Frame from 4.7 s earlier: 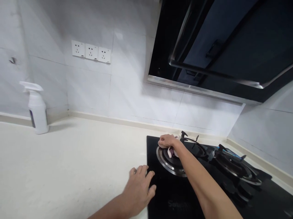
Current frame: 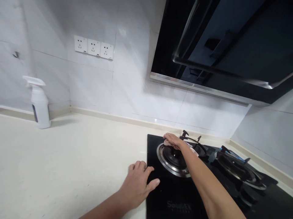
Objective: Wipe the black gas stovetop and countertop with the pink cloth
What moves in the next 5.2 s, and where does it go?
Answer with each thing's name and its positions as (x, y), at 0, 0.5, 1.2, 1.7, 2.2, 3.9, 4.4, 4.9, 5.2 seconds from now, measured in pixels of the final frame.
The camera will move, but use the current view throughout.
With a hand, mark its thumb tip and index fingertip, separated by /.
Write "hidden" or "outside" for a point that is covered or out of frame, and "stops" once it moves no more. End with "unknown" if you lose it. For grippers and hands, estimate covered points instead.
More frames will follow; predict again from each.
pink cloth: (187, 147) (165, 144) (184, 160) (201, 175) (200, 178) hidden hidden (192, 190) (173, 172)

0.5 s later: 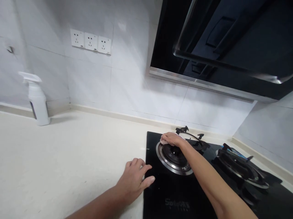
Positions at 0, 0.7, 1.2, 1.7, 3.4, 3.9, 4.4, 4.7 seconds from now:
pink cloth: (165, 141) (184, 158) (201, 173) (199, 176) hidden hidden (191, 188) (172, 170)

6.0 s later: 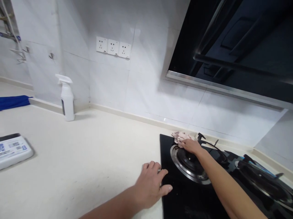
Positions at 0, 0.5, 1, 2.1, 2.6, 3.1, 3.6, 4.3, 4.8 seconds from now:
pink cloth: (181, 138) (182, 139) (179, 139) (175, 158) (186, 172) (196, 177) (198, 179) (207, 171) (186, 145)
left hand: (171, 186)/(169, 173) (173, 186)/(168, 174) (173, 187)/(168, 174) (170, 185)/(169, 174) (166, 173)/(166, 170) (167, 177)/(168, 173) (169, 179)/(169, 175) (173, 182)/(171, 176) (173, 182)/(172, 175)
right hand: (182, 143)/(182, 146) (176, 144)/(176, 147) (179, 144)/(180, 146) (197, 180)/(192, 182) (204, 175)/(204, 181) (206, 167)/(203, 172) (199, 158)/(204, 166) (195, 146)/(194, 148) (178, 145)/(178, 142)

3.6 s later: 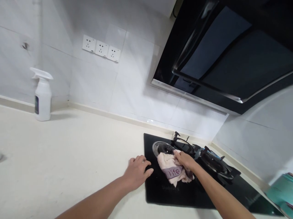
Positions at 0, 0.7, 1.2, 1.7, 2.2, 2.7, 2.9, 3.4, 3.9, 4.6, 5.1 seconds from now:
pink cloth: (174, 168) (180, 162) (166, 142) (159, 143) (164, 141) (175, 147) (186, 161) (183, 162) (179, 164) (181, 176) (188, 168)
right hand: (174, 151)/(178, 158) (172, 143)/(171, 145) (159, 142)/(159, 141) (156, 148)/(155, 148) (163, 142)/(162, 143) (172, 149)/(173, 147) (176, 151)/(179, 156) unknown

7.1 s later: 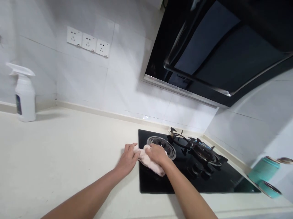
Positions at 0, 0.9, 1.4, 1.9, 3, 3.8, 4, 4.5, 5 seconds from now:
pink cloth: (150, 161) (178, 154) (181, 157) (178, 152) (166, 136) (149, 138) (146, 141) (144, 145) (145, 149)
left hand: (138, 151)/(137, 145) (141, 152)/(142, 151) (141, 154)/(142, 153) (143, 156)/(143, 155) (143, 155)/(144, 156) (141, 154)/(142, 153) stops
right hand: (146, 148)/(149, 149) (172, 153)/(170, 153) (174, 150)/(172, 151) (169, 142)/(170, 144) (152, 138)/(154, 136) (151, 145)/(151, 149) (155, 150)/(155, 156) (146, 135)/(148, 136) (145, 144)/(146, 143)

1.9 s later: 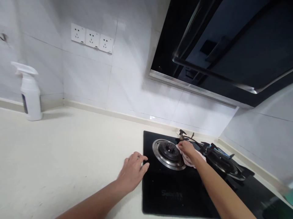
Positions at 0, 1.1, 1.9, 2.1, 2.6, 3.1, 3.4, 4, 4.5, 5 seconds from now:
pink cloth: (189, 158) (174, 139) (155, 141) (152, 145) (148, 149) (149, 154) (169, 173) (191, 178) (193, 179) (194, 169)
right hand: (178, 146)/(178, 148) (158, 140)/(161, 138) (157, 149)/(157, 154) (161, 156)/(161, 163) (152, 137)/(154, 138) (150, 148)/(152, 146) (170, 165)/(162, 161) (183, 165)/(180, 163) (180, 162)/(181, 163) (184, 157)/(183, 152)

